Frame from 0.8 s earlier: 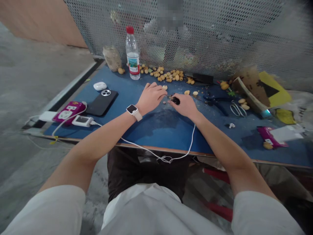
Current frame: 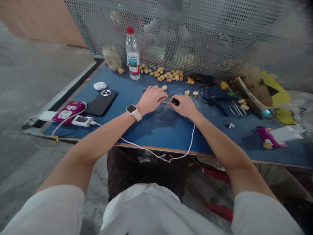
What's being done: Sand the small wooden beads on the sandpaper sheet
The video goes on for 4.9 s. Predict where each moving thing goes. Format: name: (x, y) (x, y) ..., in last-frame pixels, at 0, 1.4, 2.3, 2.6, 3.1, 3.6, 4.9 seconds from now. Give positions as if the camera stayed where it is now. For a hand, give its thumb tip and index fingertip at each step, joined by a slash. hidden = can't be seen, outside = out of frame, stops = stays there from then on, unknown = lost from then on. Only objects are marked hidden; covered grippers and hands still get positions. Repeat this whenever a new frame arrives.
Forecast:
black smartphone: (103, 102) (128, 84) (135, 86) (135, 86) (135, 86) (135, 86) (120, 86)
left hand: (164, 97)/(165, 100) (128, 83)/(136, 82) (139, 99)/(142, 86) (138, 99)/(143, 85) (138, 98)/(142, 86) (139, 98)/(142, 86) (117, 67)/(125, 80)

